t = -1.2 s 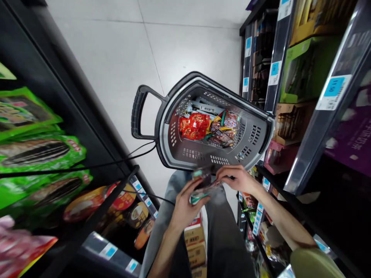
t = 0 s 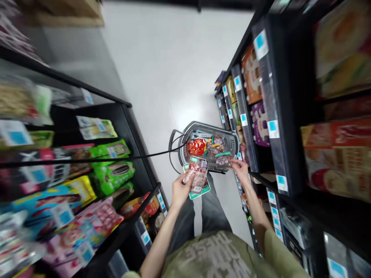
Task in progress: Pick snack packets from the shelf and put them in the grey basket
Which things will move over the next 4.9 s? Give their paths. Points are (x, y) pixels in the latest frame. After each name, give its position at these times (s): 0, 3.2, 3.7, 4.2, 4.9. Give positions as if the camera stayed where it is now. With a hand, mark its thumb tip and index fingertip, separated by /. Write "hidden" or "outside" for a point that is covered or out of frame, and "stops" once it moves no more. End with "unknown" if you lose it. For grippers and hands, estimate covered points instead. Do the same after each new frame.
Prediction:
stack of green-edged snack packets: (197, 177) hidden outside outside outside
green-edged snack packet: (223, 160) hidden outside outside hidden

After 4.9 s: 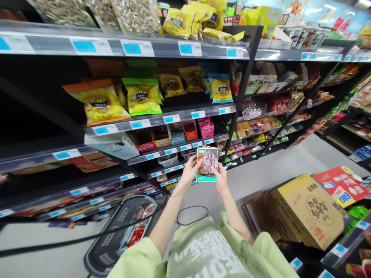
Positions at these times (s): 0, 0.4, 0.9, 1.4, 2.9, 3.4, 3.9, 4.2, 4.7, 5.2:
stack of green-edged snack packets: (207, 164) (206, 163) (205, 161) (196, 158) (200, 162) (192, 164) (196, 158) (201, 158) (201, 146) (175, 131)
left hand: (203, 160)/(201, 155) (203, 160)/(200, 155) (202, 158)/(199, 153) (192, 157)/(187, 155) (201, 157)/(194, 155) (193, 158)/(189, 156) (186, 145)/(187, 141) (176, 138)/(180, 135) (177, 147)/(181, 147) (177, 150)/(181, 150)
right hand: (211, 166)/(212, 160) (210, 165)/(211, 160) (214, 161)/(214, 158) (221, 156)/(219, 155) (206, 160)/(210, 154) (193, 164)/(196, 156) (196, 155)/(198, 152) (201, 155)/(203, 155) (202, 144)/(205, 144) (176, 131)/(178, 130)

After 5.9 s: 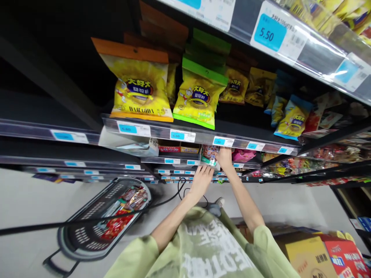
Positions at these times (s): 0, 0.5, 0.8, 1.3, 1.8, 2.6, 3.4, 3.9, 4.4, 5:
bunch of green-edged snack packets: hidden hidden hidden hidden hidden hidden (136, 202) (120, 210) (115, 223) (117, 225)
green-edged snack packet: hidden hidden hidden hidden hidden hidden hidden hidden (130, 204) (121, 204)
left hand: (208, 174)/(212, 173) (209, 172)/(211, 172) (212, 166)/(213, 166) (213, 153)/(214, 150) (172, 201)/(172, 195) (92, 246)/(99, 236) (118, 223)/(122, 219) (111, 221)/(112, 224) (111, 223)/(117, 223) (114, 227)/(118, 225)
right hand: (213, 148)/(216, 141) (212, 154)/(209, 153) unknown

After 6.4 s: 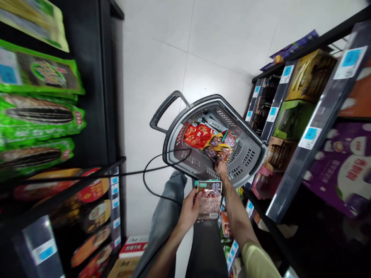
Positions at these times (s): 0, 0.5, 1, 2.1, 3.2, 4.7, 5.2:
bunch of green-edged snack packets: (208, 199) outside hidden hidden hidden hidden hidden
green-edged snack packet: (209, 200) outside hidden hidden hidden hidden hidden
green-edged snack packet: (219, 158) (240, 269) hidden hidden hidden hidden hidden
right hand: (216, 164)/(215, 163) outside unknown

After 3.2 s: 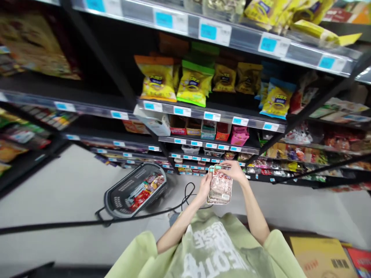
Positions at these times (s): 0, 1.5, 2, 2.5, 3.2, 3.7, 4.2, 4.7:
bunch of green-edged snack packets: (220, 185) (219, 181) (215, 170) (219, 173) (230, 175) (231, 177) (235, 183) (230, 179)
left hand: (212, 172)/(215, 174) (216, 174)/(215, 171) (216, 170)/(208, 159) (221, 177)/(218, 181) (222, 174)/(223, 168) (225, 182)/(232, 173) (230, 192)/(242, 186) (227, 185)/(228, 167)
right hand: (217, 170)/(218, 166) (227, 174)/(228, 173) (249, 173)/(247, 173) unknown

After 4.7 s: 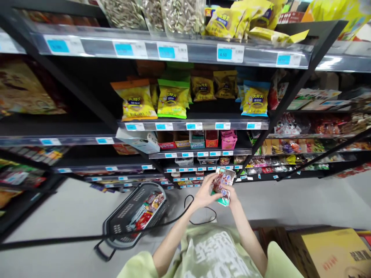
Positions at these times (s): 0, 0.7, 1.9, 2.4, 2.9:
bunch of green-edged snack packets: (223, 185) (215, 195) hidden hidden hidden
left hand: (221, 192)/(219, 173) (210, 195)/(211, 187) (194, 134)/(194, 133) unknown
right hand: (219, 184)/(217, 180) (210, 198)/(208, 189) (228, 184)/(224, 180) (237, 184)/(231, 182) (232, 187)/(229, 187)

